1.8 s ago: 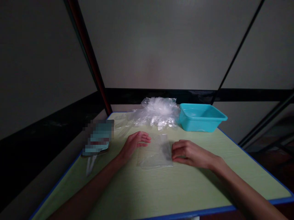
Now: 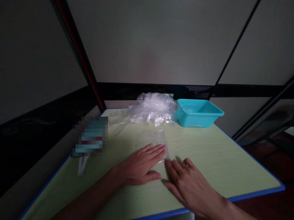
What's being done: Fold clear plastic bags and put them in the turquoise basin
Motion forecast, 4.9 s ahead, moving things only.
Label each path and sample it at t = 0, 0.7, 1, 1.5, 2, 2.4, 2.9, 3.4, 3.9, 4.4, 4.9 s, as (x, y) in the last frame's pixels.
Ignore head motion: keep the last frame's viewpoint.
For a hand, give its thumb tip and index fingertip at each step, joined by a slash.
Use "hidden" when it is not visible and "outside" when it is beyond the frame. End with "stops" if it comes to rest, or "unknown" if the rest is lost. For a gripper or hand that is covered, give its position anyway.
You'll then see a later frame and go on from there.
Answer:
left hand: (162, 179)/(168, 154) (162, 180)/(169, 152) (162, 184)/(171, 158) (161, 185)/(169, 161) (157, 188)/(165, 161) (158, 187)/(167, 161) (139, 170)/(141, 165) (139, 149)/(142, 141) (151, 149)/(153, 134) (149, 151)/(148, 136) (132, 126)/(139, 135)
right hand: (165, 183)/(163, 163) (174, 177)/(176, 179) (179, 169)/(171, 162) (178, 174)/(171, 166) (178, 174)/(171, 168) (176, 176)/(168, 165) (176, 176)/(168, 166) (177, 166)/(171, 157) (155, 145)/(158, 132) (155, 146)/(159, 133) (166, 155)/(163, 152)

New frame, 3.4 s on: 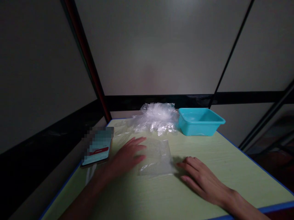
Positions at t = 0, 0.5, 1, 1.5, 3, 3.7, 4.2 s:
left hand: (144, 159)/(146, 151) (155, 159)/(157, 143) (154, 161)/(152, 145) (137, 136)/(143, 145) (140, 140)/(144, 150) (138, 139)/(142, 150) (138, 138)/(141, 149)
right hand: (182, 177)/(175, 167) (159, 155)/(161, 142) (159, 156)/(162, 142) (171, 165)/(168, 162) (176, 169)/(176, 173) (174, 171)/(177, 175) (174, 165)/(170, 168)

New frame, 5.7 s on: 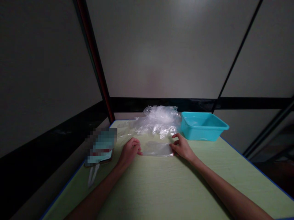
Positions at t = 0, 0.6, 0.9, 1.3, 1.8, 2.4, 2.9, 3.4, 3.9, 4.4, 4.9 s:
left hand: (140, 144)/(139, 144) (138, 144)/(137, 143) (142, 141)/(143, 141) (147, 142)/(145, 144) (147, 141)/(145, 143) (148, 142)/(146, 140) (147, 142)/(146, 139) (147, 142)/(145, 139) (147, 142)/(145, 139) (146, 141)/(144, 139) (158, 149)/(160, 141)

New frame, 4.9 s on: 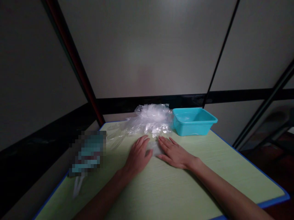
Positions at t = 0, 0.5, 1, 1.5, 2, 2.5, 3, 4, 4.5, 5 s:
clear plastic bag: (153, 149) (151, 148) (154, 148) (151, 148) (151, 149) (151, 150) (150, 155) (150, 151) stops
left hand: (150, 149)/(152, 141) (160, 156)/(158, 144) (157, 155)/(152, 144) (149, 155)/(145, 144) (148, 155)/(144, 141) (143, 157)/(141, 141) (137, 150)/(138, 138) (157, 184)/(165, 161) (157, 188)/(167, 170) (160, 189)/(167, 167)
right hand: (159, 157)/(157, 141) (160, 157)/(158, 144) (159, 157)/(158, 144) (159, 157)/(158, 144) (162, 152)/(158, 142) (168, 143)/(162, 138) (169, 157)/(164, 151) (170, 154)/(167, 161) (175, 161)/(166, 163) (174, 161)/(164, 163)

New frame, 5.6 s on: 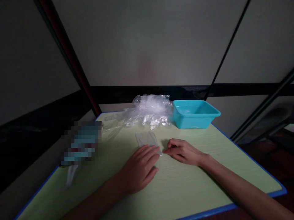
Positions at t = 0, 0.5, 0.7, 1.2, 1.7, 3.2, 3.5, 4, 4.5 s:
left hand: (156, 170)/(161, 158) (153, 161)/(157, 160) (163, 182)/(167, 174) (165, 183)/(164, 163) (166, 182)/(163, 162) (147, 165)/(154, 163) (141, 166)/(142, 173) (147, 164)/(157, 156) (153, 172)/(163, 153)
right hand: (170, 155)/(164, 156) (165, 156)/(167, 157) (164, 157)/(164, 157) (163, 156)/(164, 156) (163, 155)/(164, 155) (167, 155)/(163, 156) stops

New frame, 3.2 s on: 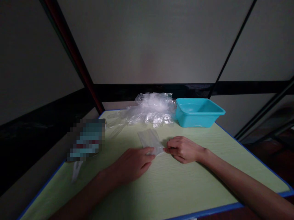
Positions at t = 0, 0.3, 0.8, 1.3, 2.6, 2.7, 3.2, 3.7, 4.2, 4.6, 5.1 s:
left hand: (150, 162)/(156, 160) (144, 162)/(145, 169) (150, 161)/(160, 154) (156, 169)/(166, 151) (147, 152)/(156, 143) (148, 152)/(156, 144) (149, 154)/(158, 143) (150, 153)/(158, 144) (150, 154)/(158, 146) (149, 154)/(157, 142) (151, 159)/(159, 144)
right hand: (170, 153)/(166, 153) (170, 153)/(166, 153) (170, 154)/(165, 153) (171, 153)/(166, 153) (166, 160)/(155, 162) (166, 160)/(155, 162) (167, 159)/(154, 161) (164, 160)/(152, 159) (165, 160)/(149, 160) (165, 162)/(148, 167) (170, 158)/(156, 155)

